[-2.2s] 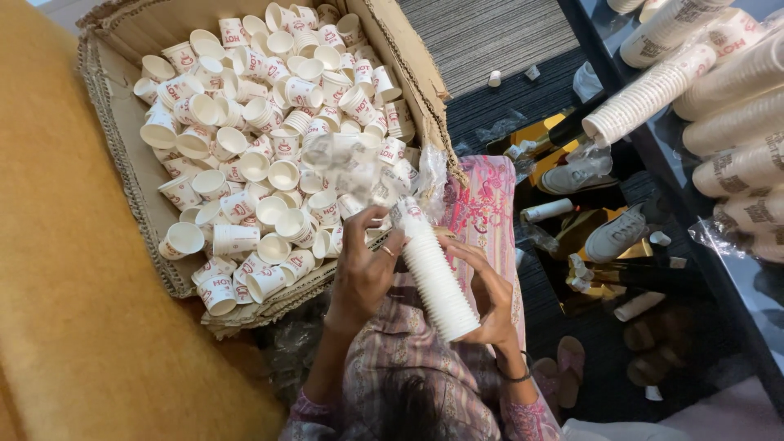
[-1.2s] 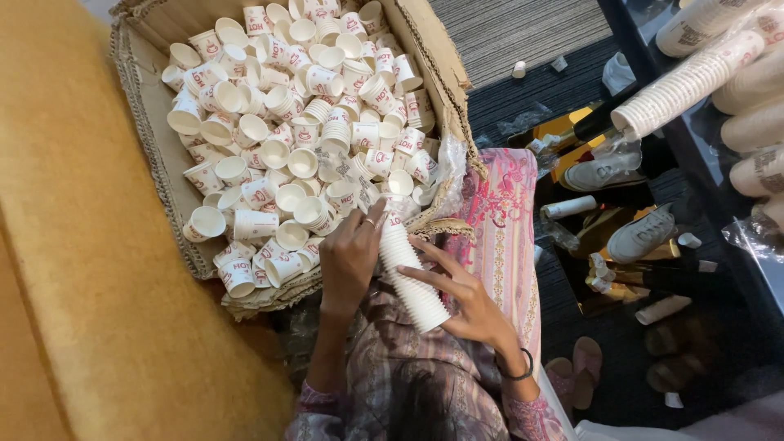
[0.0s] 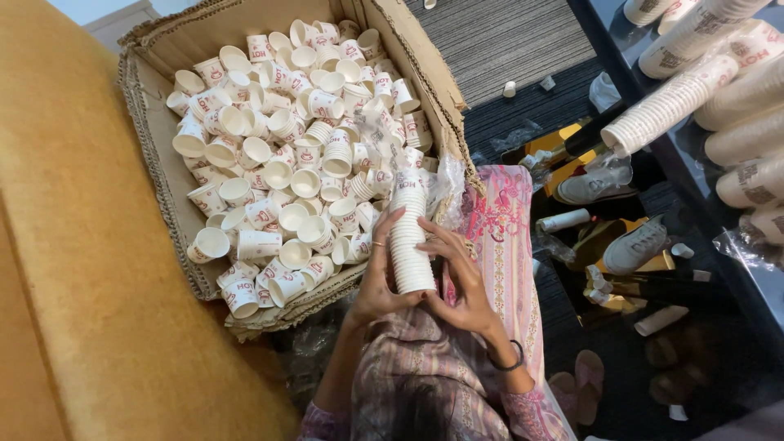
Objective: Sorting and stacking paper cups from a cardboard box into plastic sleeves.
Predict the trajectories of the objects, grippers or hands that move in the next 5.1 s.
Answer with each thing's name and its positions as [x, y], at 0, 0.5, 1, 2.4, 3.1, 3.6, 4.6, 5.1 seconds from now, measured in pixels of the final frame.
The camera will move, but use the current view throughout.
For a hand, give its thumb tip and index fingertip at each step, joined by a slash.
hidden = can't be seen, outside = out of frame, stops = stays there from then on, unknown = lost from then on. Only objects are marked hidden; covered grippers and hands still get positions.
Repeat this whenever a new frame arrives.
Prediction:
tall stack of paper cups: [410, 235] [407, 223] [329, 207] [373, 236] [482, 242] [463, 231] [490, 298] [547, 289]
clear printed plastic sleeve: [392, 153] [393, 139] [316, 141] [366, 177] [508, 181] [475, 203] [484, 285] [550, 293]
stack of nested paper cups: hidden hidden [443, 276] [429, 150] stops
left hand: [426, 296]/[397, 212] [399, 260]/[391, 205] [341, 254]/[311, 203] [386, 274]/[367, 227] [450, 320]/[428, 227] [425, 265]/[395, 231] [446, 267]/[440, 263] [533, 341]/[531, 331]
right hand: [422, 290]/[420, 248] [411, 297]/[416, 274] [425, 301]/[455, 290] [410, 223]/[411, 218] [479, 255]/[484, 251] [459, 275]/[467, 271] [460, 316]/[478, 328] [466, 348]/[498, 344]

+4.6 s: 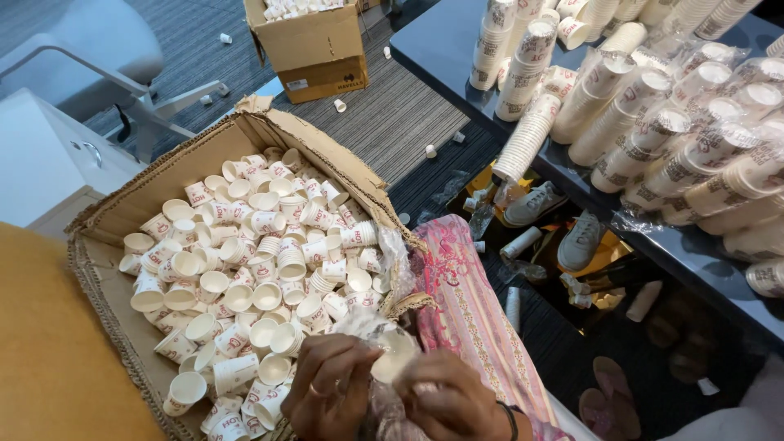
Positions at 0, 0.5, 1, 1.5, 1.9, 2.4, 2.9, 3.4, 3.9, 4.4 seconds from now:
tall stack of paper cups: [386, 349] [435, 322] [474, 304] [471, 300] [479, 318] [720, 259] [718, 219] [725, 227] hidden hidden
clear printed plastic sleeve: [377, 341] [439, 325] [477, 303] [471, 300] [479, 318] [720, 259] [718, 219] [725, 227] hidden hidden
stack of nested paper cups: [359, 234] [359, 234] [359, 234] [359, 234] [359, 234] [359, 234] [359, 234] [359, 234] [359, 234] [323, 251]
long partly sleeved cup stack: [528, 135] [528, 135] [528, 135] [528, 135] [528, 135] [533, 102] [530, 133] stops
left hand: [375, 333]/[365, 332] [459, 368]/[450, 361] unknown
right hand: [408, 371]/[422, 376] [434, 399]/[458, 383] [477, 330]/[481, 314] [486, 327]/[487, 287] [486, 358]/[498, 322] [643, 280]/[667, 270] [652, 230]/[731, 247] [502, 225]/[519, 208] [467, 188]/[462, 158] [336, 264]/[323, 238]

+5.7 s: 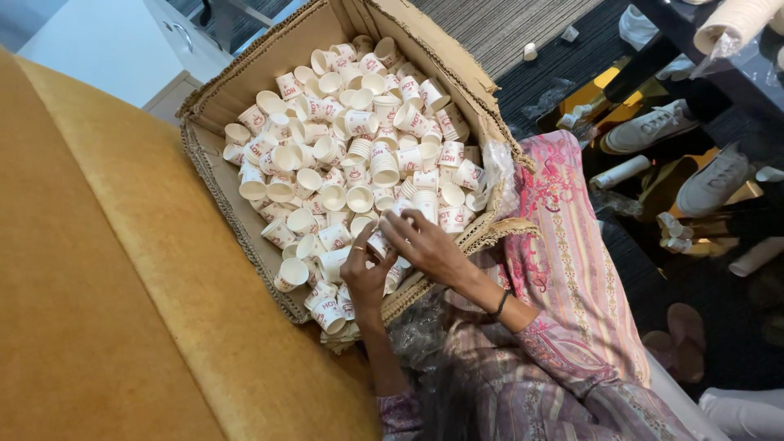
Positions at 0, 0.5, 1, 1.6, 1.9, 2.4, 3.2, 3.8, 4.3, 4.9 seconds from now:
stack of nested paper cups: [385, 236] [389, 233] [388, 234] [371, 231] [364, 231] [388, 243] [383, 241] [386, 241] [386, 241] [394, 254]
short stack of paper cups: [425, 203] [425, 203] [425, 203] [435, 187] [440, 176] [414, 225] hidden hidden hidden hidden
left hand: [398, 248]/[373, 224] [400, 243]/[377, 221] [398, 243]/[373, 223] [382, 238]/[356, 220] [376, 240]/[348, 223] [394, 253]/[380, 226] [395, 246]/[374, 221] [401, 246]/[378, 213] [399, 244]/[376, 213] [406, 255]/[400, 240]
right hand: [403, 239]/[386, 220] [506, 398]/[482, 386] [446, 335]/[426, 322] [414, 228]/[433, 187] [446, 190]/[448, 164] [425, 231]/[412, 205] [426, 231]/[421, 209] [430, 211]/[429, 175] [422, 216]/[423, 180] [424, 242]/[383, 239]

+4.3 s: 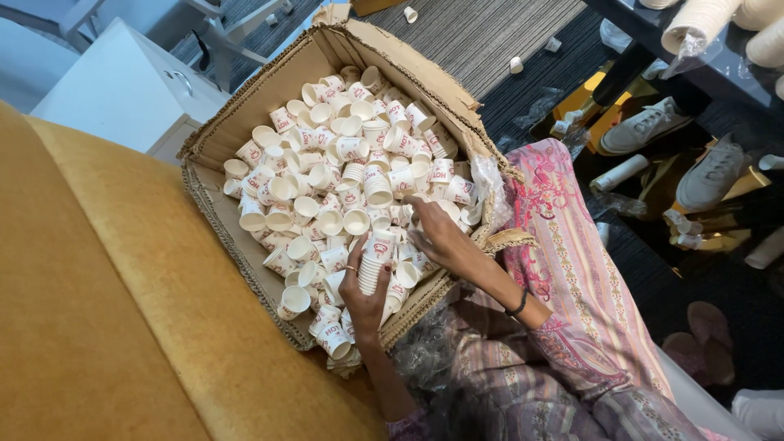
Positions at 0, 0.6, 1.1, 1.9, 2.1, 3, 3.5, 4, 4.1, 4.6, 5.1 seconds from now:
stack of nested paper cups: [375, 262] [385, 274] [387, 262] [370, 265] [370, 265] [454, 256] [509, 261] [514, 275] [516, 273] [534, 282] [531, 271]
white paper cup: hidden hidden hidden [425, 205] [428, 212] [449, 222] hidden hidden hidden hidden hidden
few nested paper cups: [328, 284] [328, 284] [328, 284] [328, 284] [328, 284] [328, 284] [328, 284] [329, 280] [330, 273] [484, 264] hidden
left hand: [386, 264]/[362, 236] [397, 274]/[390, 260] [396, 267]/[385, 243] [378, 264]/[362, 244] [375, 271]/[360, 249] [469, 268]/[450, 228] [473, 259]/[462, 245] [340, 288]/[324, 287] [345, 276]/[332, 277] [488, 279]/[487, 256] [529, 285]/[545, 263]
right hand: [407, 235]/[404, 200] [412, 259]/[370, 260] [413, 188]/[413, 165] [432, 210]/[440, 197] [427, 231]/[437, 195] [467, 318]/[471, 251] [502, 269]/[504, 239] [511, 282]/[510, 259] [513, 280]/[513, 258] [529, 285]/[525, 258] [534, 258]/[519, 232]

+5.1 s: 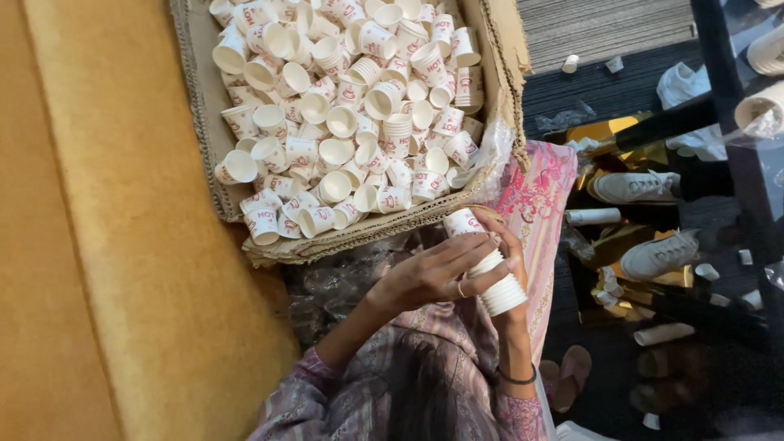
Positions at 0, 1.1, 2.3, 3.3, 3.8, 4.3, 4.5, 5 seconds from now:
stack of nested paper cups: [486, 263] [487, 286] [485, 281] [500, 285] [492, 293] [477, 269] [477, 268] [507, 275]
white paper cup: [236, 168] [236, 168] [315, 174] hidden hidden hidden hidden hidden
white paper cup: hidden hidden hidden hidden [368, 191] [470, 204] hidden hidden
left hand: [477, 274]/[508, 264] [453, 262]/[486, 235] [343, 192]/[305, 155] [332, 174]/[307, 167] [366, 188]/[357, 170] [450, 226]/[481, 199] [459, 222]/[485, 199] [274, 163]/[256, 142]
right hand: [497, 254]/[497, 224] [503, 297]/[485, 243] [487, 276]/[476, 250] [538, 278]/[493, 256] [505, 282]/[482, 264] [454, 303]/[492, 254] [450, 302]/[514, 244] [509, 299]/[516, 246]

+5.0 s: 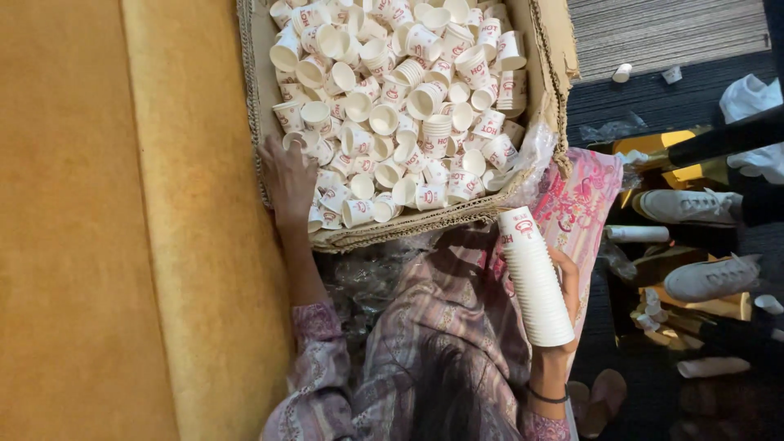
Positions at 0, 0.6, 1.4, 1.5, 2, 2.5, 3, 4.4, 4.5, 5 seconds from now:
stack of nested paper cups: [537, 277] [502, 285] [516, 281] [525, 281] [548, 278] [530, 280] [581, 281] [606, 306] [603, 306] [599, 306]
white paper cup: [294, 143] [463, 209] hidden hidden hidden hidden hidden hidden hidden hidden
white paper cup: hidden [319, 119] [319, 119] [319, 119] [311, 115] [478, 217] hidden hidden hidden hidden
crumpled clear plastic sleeve: hidden hidden hidden hidden hidden hidden hidden [491, 202] [491, 191] [474, 173]
left hand: [310, 160]/[294, 139] [457, 229]/[460, 192] [473, 260]/[510, 226] [474, 267]/[504, 226] [313, 131]/[304, 114] [464, 218]/[485, 183] [513, 263]/[529, 244] [480, 230]/[481, 227] [473, 221]/[478, 216] [497, 241]/[511, 230]
right hand: [538, 300]/[547, 248] [517, 306]/[510, 256] [561, 307]/[513, 237] [568, 296]/[519, 237] [587, 296]/[553, 247] [577, 293]/[536, 253] [635, 307]/[595, 268] [657, 329]/[627, 299] [653, 326]/[623, 299] [648, 323]/[618, 297]

